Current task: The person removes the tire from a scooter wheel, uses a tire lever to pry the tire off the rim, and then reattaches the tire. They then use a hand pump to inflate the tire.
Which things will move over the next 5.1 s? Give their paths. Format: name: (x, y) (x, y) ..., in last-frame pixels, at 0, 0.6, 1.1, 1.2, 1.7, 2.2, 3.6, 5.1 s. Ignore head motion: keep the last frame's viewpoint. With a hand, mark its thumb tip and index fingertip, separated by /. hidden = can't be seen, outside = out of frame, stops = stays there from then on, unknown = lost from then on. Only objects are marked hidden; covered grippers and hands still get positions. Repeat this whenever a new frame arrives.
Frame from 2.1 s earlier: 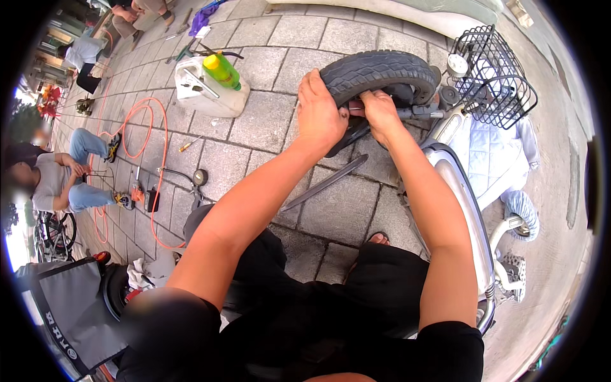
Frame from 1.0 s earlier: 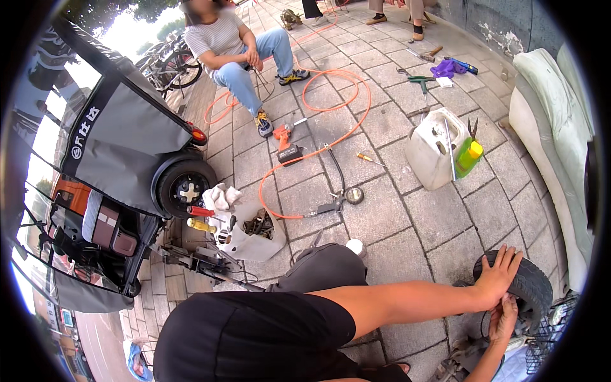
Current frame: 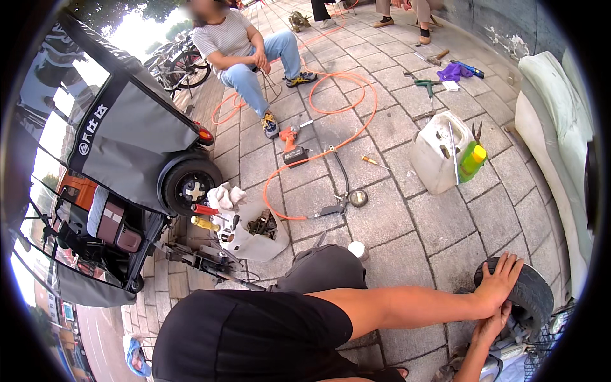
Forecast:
black scooter tire: (528, 288) (529, 289) (532, 292) (532, 291) (532, 289) (530, 288) (535, 288) (515, 261)
left hand: (496, 298)/(518, 257) (495, 299)/(518, 257) (496, 291)/(517, 251) (496, 291)/(518, 251) (500, 281)/(518, 249) (501, 279)/(520, 249) (501, 281)/(518, 248) (492, 269)/(518, 240)
right hand: (498, 301)/(502, 293) (491, 298)/(491, 294) (525, 305)/(522, 296) (526, 303)/(523, 293) (523, 310)/(533, 289) (521, 302)/(512, 314) (535, 316)/(538, 298) (493, 299)/(491, 288)

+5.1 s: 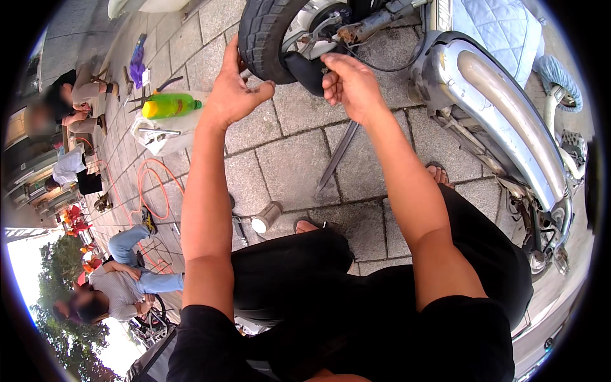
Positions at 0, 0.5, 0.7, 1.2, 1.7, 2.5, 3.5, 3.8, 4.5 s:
black scooter tire: (269, 34) (270, 35) (274, 33) (275, 34) (276, 31) (285, 25) (304, 13) (302, 18) (289, 11)
black rubber inner tube: (305, 73) (306, 59) (309, 64) (347, 56) (308, 69) (331, 66) (330, 60) stops
left hand: (271, 76)/(242, 35) (294, 63)/(243, 57) (300, 69)/(246, 65) (299, 71)/(244, 67) (300, 69)/(249, 65) (300, 61)/(254, 67) (311, 74)/(268, 76) (309, 72)/(268, 76) (292, 59)/(259, 57)
right hand: (334, 56)/(322, 57) (328, 56)/(324, 53) (317, 57)/(316, 51) (318, 84)/(309, 81) (328, 78)/(307, 63) (345, 75)/(344, 87) (345, 77)/(347, 64) (339, 76)/(323, 62) (323, 84)/(306, 65)

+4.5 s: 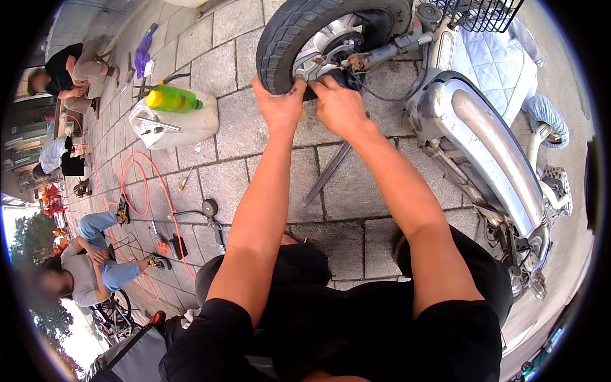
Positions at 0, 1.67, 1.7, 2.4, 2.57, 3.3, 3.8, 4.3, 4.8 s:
black scooter tire: (305, 31) (329, 10) (332, 7) outside outside (303, 31) (306, 36) (304, 33) (313, 28)
black rubber inner tube: (334, 79) (328, 86) (328, 86) (328, 86) (328, 86) (320, 79) (328, 83) (318, 86) (322, 87)
left hand: (299, 76)/(268, 69) (296, 61)/(271, 43) (296, 61)/(271, 41) (326, 4)/outside (329, 28)/(311, 6) (305, 81)/(264, 72) (313, 94)/(267, 90) (309, 95)/(265, 90) (311, 87)/(270, 81)
right hand: (323, 105)/(311, 85) (376, 9)/outside (377, 9)/outside (404, 20)/(425, 3) (361, 85)/(376, 69) (326, 103)/(331, 90) (322, 90)/(325, 81) (326, 90)/(319, 82) (334, 84)/(323, 73)

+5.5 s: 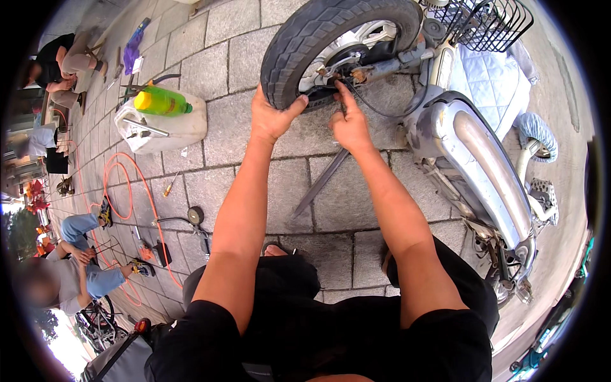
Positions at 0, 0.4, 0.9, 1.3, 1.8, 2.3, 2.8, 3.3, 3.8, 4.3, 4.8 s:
black scooter tire: (317, 36) (324, 35) (326, 25) (358, 25) (334, 30) (333, 32) (340, 38) (335, 41) (345, 47) (352, 52) (323, 47)
black rubber inner tube: (323, 93) (324, 91) (319, 88) (311, 87) (325, 86) (338, 84) (339, 88) (340, 92) (345, 87) (349, 90) (334, 88)
left hand: (305, 98)/(292, 81) (306, 97)/(288, 75) (299, 87)/(284, 69) (320, 52)/(297, 26) (314, 81)/(284, 38) (306, 97)/(277, 47) (317, 97)/(293, 49) (311, 97)/(274, 63) (351, 121)/(348, 100) (345, 116)/(340, 101) (329, 119)/(329, 107)
right hand: (339, 115)/(338, 84) (342, 115)/(340, 81) (335, 112)/(335, 79) (315, 115)/(321, 80) (307, 107)/(293, 99) (336, 113)/(328, 84) (329, 103)/(326, 92) (352, 111)/(347, 82) (346, 112)/(357, 84) (350, 112)/(358, 83) (348, 117)/(348, 87)

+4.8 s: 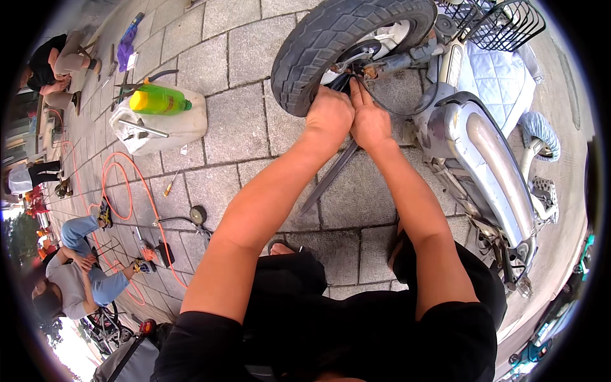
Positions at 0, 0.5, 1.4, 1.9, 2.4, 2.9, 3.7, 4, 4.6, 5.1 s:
black scooter tire: (329, 40) (352, 40) (340, 32) (320, 33) (302, 45) (321, 22) (313, 32) (316, 23) (328, 19) (356, 21)
left hand: (336, 115)/(335, 102) (336, 119)/(339, 105) (320, 122)/(329, 97) (299, 112)/(269, 94) (296, 98)/(265, 63) (312, 67)/(270, 25) (311, 76)/(272, 29) (310, 62)/(268, 25) (304, 61)/(274, 21) (319, 67)/(285, 26)
right hand: (354, 112)/(354, 81) (351, 110)/(354, 86) (337, 103)/(339, 85) (325, 106)/(316, 91) (315, 97)/(308, 79) (316, 99)/(307, 94) (298, 92)/(283, 79) (302, 93)/(285, 76) (331, 71)/(322, 54) (352, 42)/(341, 36)

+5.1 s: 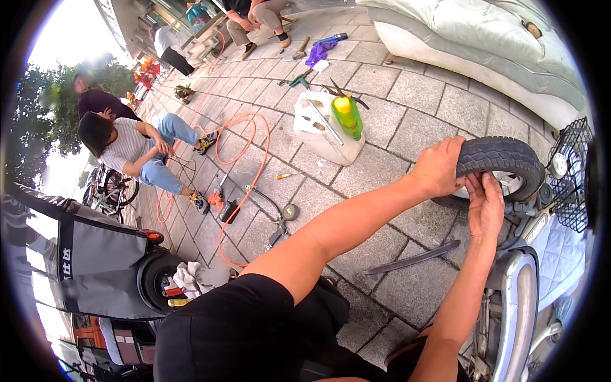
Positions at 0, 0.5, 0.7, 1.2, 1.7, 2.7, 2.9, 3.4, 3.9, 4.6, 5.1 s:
black scooter tire: (496, 162) (495, 160) (495, 160) (491, 158) (494, 156) (481, 154) (480, 152) (477, 149) (483, 152) (478, 161) (481, 152)
left hand: (460, 180)/(458, 139) (463, 181)/(460, 136) (460, 180)/(460, 138) (464, 179)/(465, 141) (461, 178)/(458, 136) (466, 178)/(462, 136) (466, 178)/(462, 139) (465, 171)/(463, 145) (467, 175)/(462, 142) (451, 187)/(445, 162) (449, 183)/(448, 153)
right hand: (487, 176)/(483, 167) (489, 180)/(483, 158) (488, 179)/(481, 167) (519, 166)/(508, 165) (516, 172)/(502, 169) (493, 148)/(499, 111) (497, 172)/(499, 140) (496, 164)/(497, 144) (502, 170)/(508, 125) (512, 172)/(513, 136) (504, 157)/(502, 139)

